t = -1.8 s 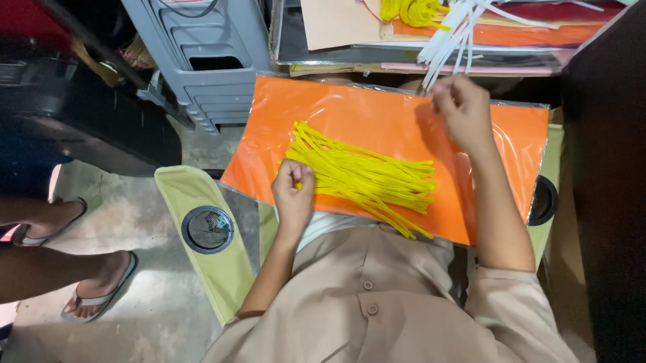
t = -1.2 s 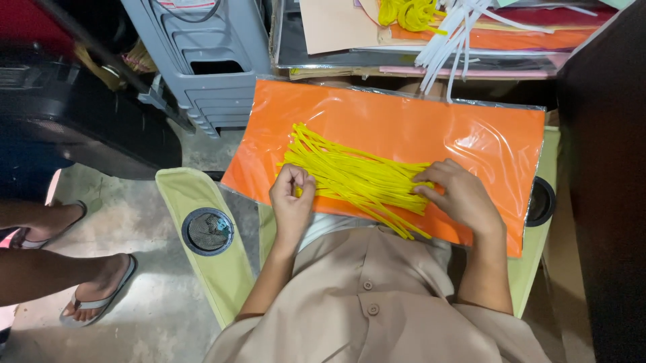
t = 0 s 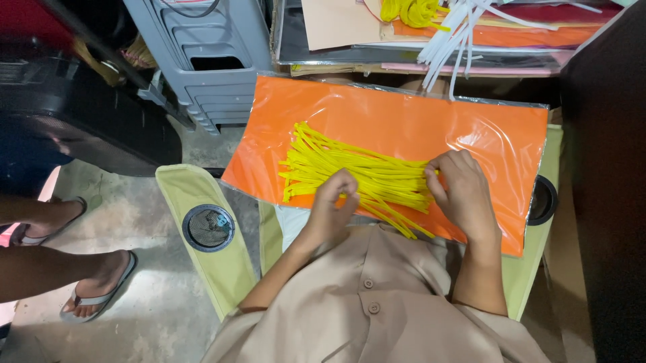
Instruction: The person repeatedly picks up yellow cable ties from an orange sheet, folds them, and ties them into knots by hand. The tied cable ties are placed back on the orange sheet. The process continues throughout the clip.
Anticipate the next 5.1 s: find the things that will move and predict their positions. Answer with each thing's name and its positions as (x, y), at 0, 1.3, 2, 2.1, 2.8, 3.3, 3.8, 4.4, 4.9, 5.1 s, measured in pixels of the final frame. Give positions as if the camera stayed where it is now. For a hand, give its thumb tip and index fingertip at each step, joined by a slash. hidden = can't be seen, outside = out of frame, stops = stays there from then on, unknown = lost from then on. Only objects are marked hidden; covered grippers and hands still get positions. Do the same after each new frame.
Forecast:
small bunch of yellow ties (pipe cleaners): hidden (368, 162) (311, 177) (297, 172) (393, 195) (345, 187) (298, 187) (306, 184) (381, 192) (387, 183)
left hand: (356, 194)/(352, 196) (365, 132)/(380, 141) (273, 153)/(293, 162) (266, 157)/(292, 164) (389, 195)/(397, 214) (322, 160)/(342, 169) (222, 154)/(240, 157) (203, 176)/(225, 173) (371, 174)/(380, 179) (380, 174)/(392, 190)
right hand: (428, 171)/(431, 173) (362, 199)/(360, 187) (351, 204)/(348, 176) (359, 202)/(350, 178) (395, 189)/(393, 195) (353, 204)/(337, 197) (370, 213)/(369, 219) (406, 195)/(405, 204) (407, 180)/(409, 191) (403, 172)/(410, 183)

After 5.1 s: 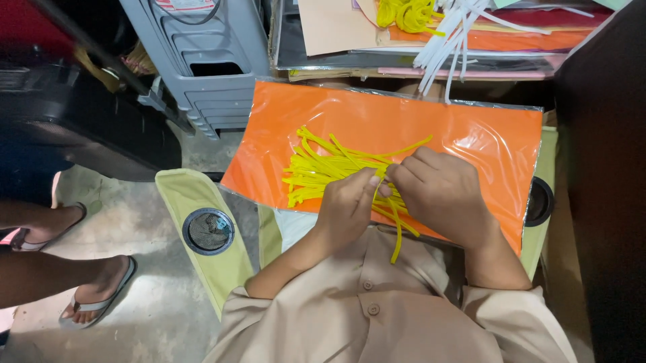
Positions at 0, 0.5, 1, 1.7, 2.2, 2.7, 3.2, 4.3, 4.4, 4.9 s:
small bunch of yellow ties (pipe cleaners): (382, 182) (389, 192) (392, 199) (394, 200) (373, 198) (323, 183) (345, 188) (332, 200) stops
left hand: (374, 173)/(386, 189) (379, 189)/(390, 214) (386, 196)/(394, 221) (395, 196)/(391, 221) (386, 180)/(386, 205) (276, 141)/(297, 144) (329, 162)/(349, 172) (284, 164)/(305, 173) (282, 164)/(304, 173) (278, 173)/(302, 180)
right hand: (396, 171)/(404, 181) (401, 193)/(402, 183) (401, 197)/(404, 200) (396, 196)/(399, 201) (391, 172)/(389, 176) (353, 205)/(344, 208) (361, 197)/(350, 201) (353, 208)/(361, 232) stops

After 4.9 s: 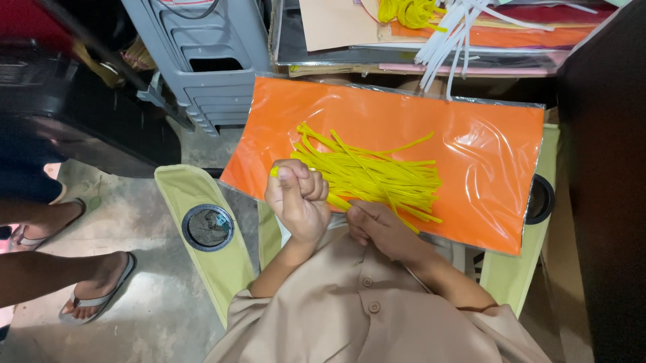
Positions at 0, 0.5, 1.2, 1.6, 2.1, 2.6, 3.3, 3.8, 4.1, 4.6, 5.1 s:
small bunch of yellow ties (pipe cleaners): (331, 199) (343, 184) (370, 188) (379, 206) (388, 203) (357, 189) (346, 194) (378, 165) (421, 147) (421, 154) (411, 162)
single yellow tie (pipe cleaner): (390, 213) (390, 213) (390, 213) (390, 213) (390, 213) (390, 213) (390, 213) (390, 213) (390, 213) (398, 198) (368, 162)
left hand: (279, 170)/(302, 177) (301, 154)/(323, 156) (369, 172)/(375, 201) (382, 200)/(376, 225) (388, 196)/(388, 223) (340, 172)/(358, 185) (306, 156)/(318, 190) (375, 177)/(378, 143) (346, 156)/(355, 148) (345, 154)/(354, 156) (352, 159)/(358, 155)
right hand: (351, 206)/(359, 233) (368, 194)/(366, 188) (379, 172)/(383, 179) (377, 203)/(378, 195) (384, 204)/(387, 202) (359, 205)/(369, 198) (354, 201)/(362, 211) (388, 175)/(388, 183) (431, 160)/(431, 165) (434, 164)/(435, 174) (427, 172)/(430, 181)

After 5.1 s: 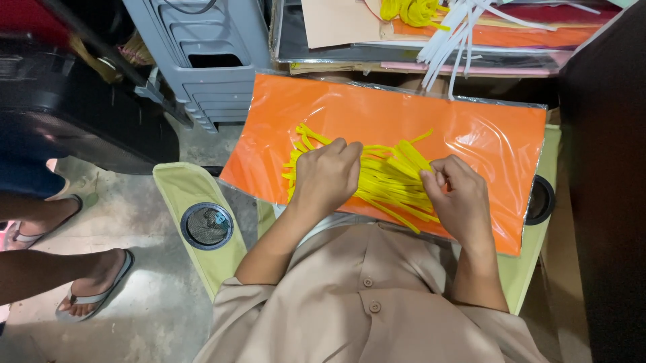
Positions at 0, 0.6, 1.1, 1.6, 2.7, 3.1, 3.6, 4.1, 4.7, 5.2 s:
small bunch of yellow ties (pipe cleaners): (412, 160) (416, 163) (422, 177) (389, 174) (359, 190) (368, 198) (366, 214) (365, 222) (374, 227) (369, 236)
single yellow tie (pipe cleaner): (371, 161) (379, 152) (398, 178) (370, 170) (351, 175) (368, 178) (366, 213) (386, 206) (392, 207) (399, 208)
left hand: (353, 158)/(359, 154) (356, 161)/(363, 157) (379, 180)/(389, 177) (344, 171)/(353, 164) (264, 156)/(283, 156) (270, 157)/(287, 162) (300, 161)/(317, 163) (373, 176)/(380, 166) (380, 179)/(392, 175) (388, 187)/(389, 198)
right hand: (428, 171)/(431, 180) (429, 175)/(433, 185) (419, 161)/(425, 178) (401, 178)/(389, 165) (423, 191)/(419, 181) (476, 211)/(470, 197) (440, 175)/(431, 181) (386, 181)/(387, 185) (386, 184)/(390, 184) (390, 187)/(390, 183)

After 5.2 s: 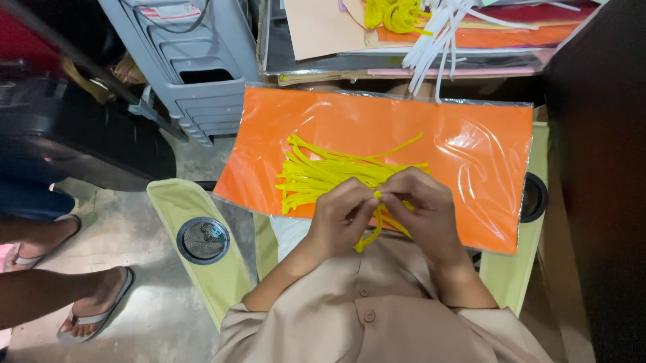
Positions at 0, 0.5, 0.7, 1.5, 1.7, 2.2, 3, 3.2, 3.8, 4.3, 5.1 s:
small bunch of yellow ties (pipe cleaners): (360, 244) (358, 248) (358, 248) (352, 250) (353, 247) (361, 199) (340, 197) (337, 197) (340, 201) (346, 197) (347, 201)
single yellow tie (pipe cleaner): (378, 220) (383, 223) (382, 223) (383, 228) (382, 228) (351, 183) (306, 174) (302, 175) (297, 179) (295, 170) (318, 134)
left hand: (376, 195)/(378, 205) (382, 205)/(383, 212) (383, 207)/(382, 212) (380, 210)/(375, 220) (384, 211)/(377, 219) (356, 174)/(367, 183) (291, 145)/(305, 135) (286, 147)/(301, 138) (267, 153)/(285, 147) (261, 142)/(281, 137) (262, 156)/(287, 116)
right hand: (379, 195)/(378, 191) (386, 201)/(391, 204) (389, 199)/(391, 203) (379, 204)/(381, 201) (379, 200)/(380, 204) (401, 175)/(384, 175) (343, 199)/(332, 212) (343, 198)/(330, 215) (339, 204)/(346, 221) (346, 199)/(355, 221) (347, 210)/(343, 231)

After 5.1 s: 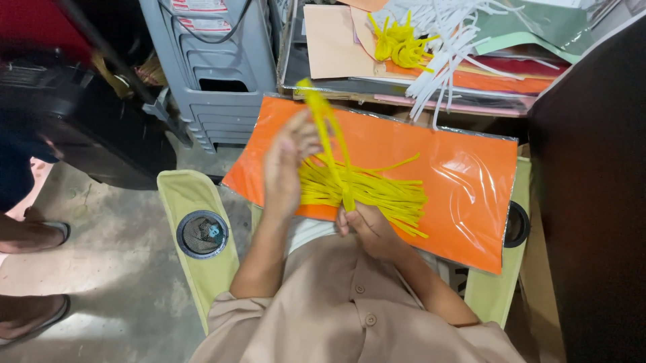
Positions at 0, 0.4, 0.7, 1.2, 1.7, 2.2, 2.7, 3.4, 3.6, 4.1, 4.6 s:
small bunch of yellow ties (pipe cleaners): (348, 201) (352, 200) (358, 200) (350, 188) (343, 196) (356, 197) (345, 201) (364, 190) (356, 195) (358, 208) (355, 204)
single yellow tie (pipe cleaner): (328, 136) (340, 127) (361, 126) (356, 117) (394, 177) (384, 222) (399, 233) (397, 223) (412, 219) (389, 181) (419, 228)
left hand: (283, 141)/(306, 112) (361, 191)/(374, 190) (363, 190)/(378, 193) (348, 168)/(360, 178) (352, 196)/(352, 210) (352, 197)/(358, 196) (353, 204)/(354, 222) (350, 197)/(363, 185) (359, 197)/(360, 203) (361, 211)/(357, 215) (359, 208)/(362, 215)
right hand: (347, 208)/(341, 230) (349, 205)/(343, 228) (352, 205)/(346, 231) (341, 206)/(346, 214) (364, 184)/(361, 187) (373, 198)/(368, 201) (367, 202)/(369, 195) (375, 188)/(385, 203) (385, 191)/(384, 199) (369, 207)/(378, 216) (385, 204)/(377, 200)

